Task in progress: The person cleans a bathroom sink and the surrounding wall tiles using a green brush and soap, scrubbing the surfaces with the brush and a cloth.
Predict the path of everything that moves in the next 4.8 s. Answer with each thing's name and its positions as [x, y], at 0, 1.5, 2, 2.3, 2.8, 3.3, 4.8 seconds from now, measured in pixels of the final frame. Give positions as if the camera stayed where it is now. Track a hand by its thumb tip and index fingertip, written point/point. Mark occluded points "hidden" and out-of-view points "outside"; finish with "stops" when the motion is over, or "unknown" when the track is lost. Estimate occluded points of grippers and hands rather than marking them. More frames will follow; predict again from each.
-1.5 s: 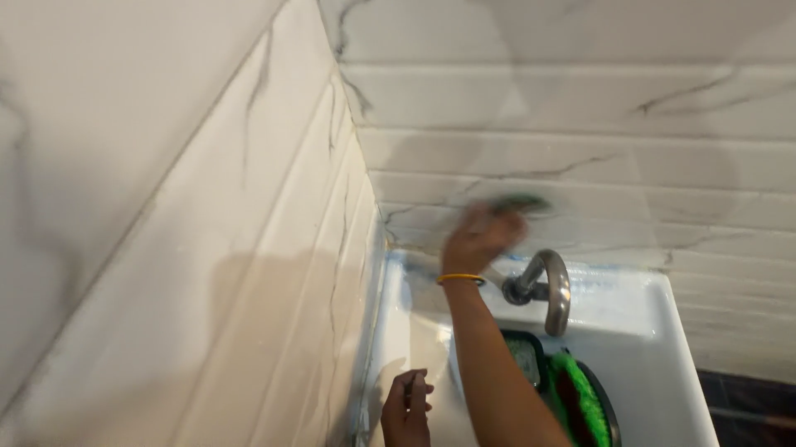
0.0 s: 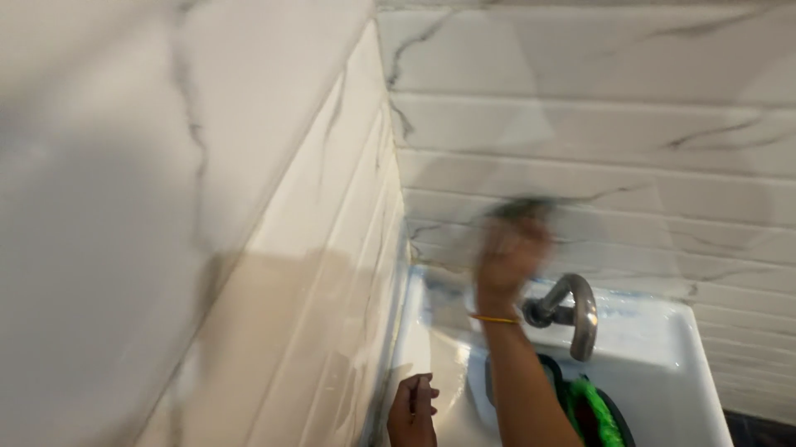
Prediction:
dark green scouring pad: [524, 209] [451, 267] [414, 239] [418, 256] [400, 295] [409, 306] [402, 213]
left hand: [420, 377]/[426, 373] [435, 378]/[437, 374] [430, 386]/[432, 383] [428, 385]/[427, 379] [447, 388]/[442, 383] [448, 429]/[434, 416] [433, 420]/[426, 413]
right hand: [498, 218]/[520, 206] [443, 285]/[440, 271] [416, 276]/[417, 254] [415, 257]/[413, 239] [408, 305]/[406, 294] [416, 306]/[414, 302] [328, 341]/[374, 236]

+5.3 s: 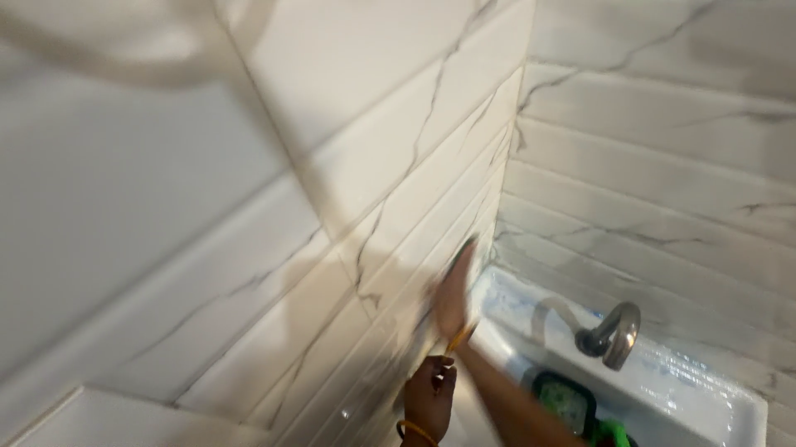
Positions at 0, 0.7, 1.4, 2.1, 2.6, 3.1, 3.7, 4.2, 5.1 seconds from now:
dark green scouring pad: [465, 247] [431, 202] [391, 342] [428, 324] [467, 251] [479, 195] [438, 287] [485, 233] [473, 164]
left hand: [450, 374]/[448, 369] [438, 414]/[434, 406] outside outside [426, 424]/[416, 419] [418, 398]/[410, 395] [428, 400]/[423, 398] [427, 380]/[419, 372] [449, 339]/[442, 333]
right hand: [463, 251]/[492, 229] [375, 289]/[433, 221] [362, 382]/[397, 332] [458, 295]/[467, 283] [456, 259]/[482, 233] [449, 235]/[478, 201] [395, 330]/[418, 279] [453, 251]/[468, 222] [443, 212]/[477, 173]

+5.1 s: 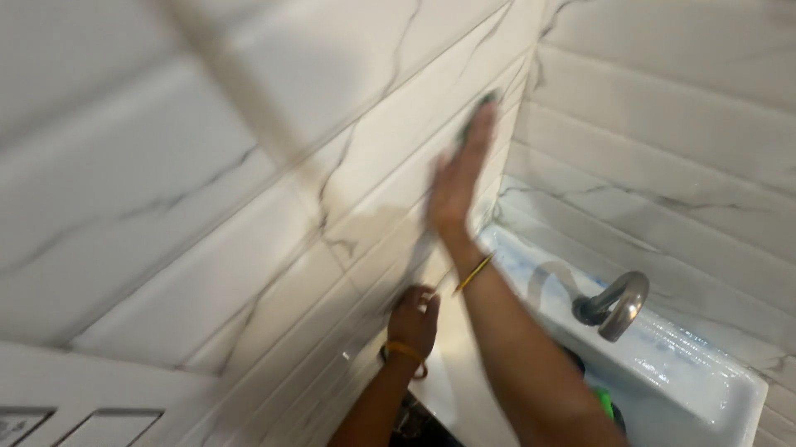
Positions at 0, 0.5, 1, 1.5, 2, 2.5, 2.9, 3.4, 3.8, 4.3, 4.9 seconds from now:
dark green scouring pad: [480, 109] [466, 67] [495, 278] [607, 319] [540, 337] [584, 326] [598, 315] [641, 350] [643, 348] [638, 308] [604, 317]
black pump soap dispenser: [573, 365] [573, 365] [573, 365] [573, 365] [573, 365] [573, 365] [542, 356] [533, 350] [517, 341] [501, 350] [517, 344]
left hand: [437, 299]/[430, 293] [460, 275]/[452, 264] [478, 300]/[479, 294] [565, 327]/[566, 331] [526, 305]/[519, 308] [568, 326]/[565, 332] [534, 376]/[542, 343] [550, 388]/[543, 336] [529, 377]/[495, 313] [489, 339]/[487, 340] [518, 351]/[474, 322]
right hand: [441, 162]/[484, 120] [442, 107]/[482, 67] [506, 278]/[500, 268] [598, 314]/[602, 308] [555, 334]/[541, 329] [591, 297]/[583, 321] [604, 291]/[596, 301] [647, 326]/[634, 344] [632, 360]/[635, 335] [645, 324]/[637, 299] [583, 336]/[586, 318]

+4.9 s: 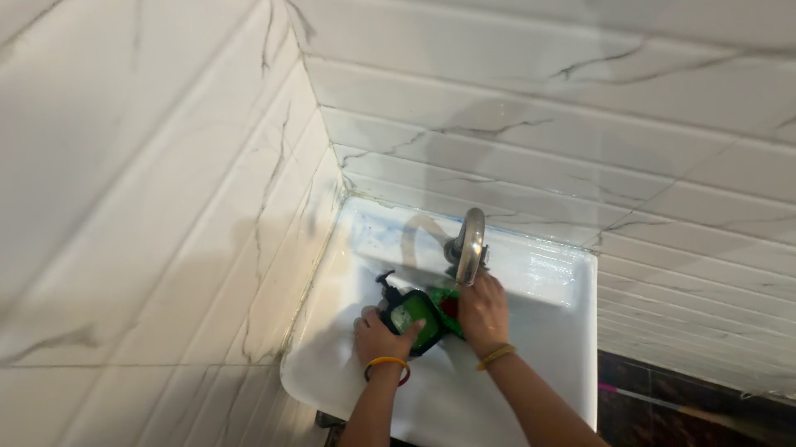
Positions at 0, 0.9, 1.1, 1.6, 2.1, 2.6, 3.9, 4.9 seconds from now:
dark green scouring pad: [480, 264] [391, 231] [352, 236] [362, 340] [495, 362] [495, 416] outside [452, 418]
black pump soap dispenser: [414, 320] [348, 351] [316, 339] [287, 332] [343, 319] [379, 312] [448, 316] [448, 316]
left hand: [421, 324]/[374, 311] [373, 356]/[330, 346] [340, 341]/[295, 343] [316, 334]/[263, 341] [359, 333]/[324, 320] [377, 338]/[352, 319] [400, 405]/[393, 393] [339, 425]/[336, 408]
right hand: [468, 289]/[466, 271] [371, 266]/[375, 234] [361, 262]/[354, 230] [345, 380]/[355, 332] [462, 407]/[472, 364] outside/[483, 404] outside [445, 432]/[457, 409]

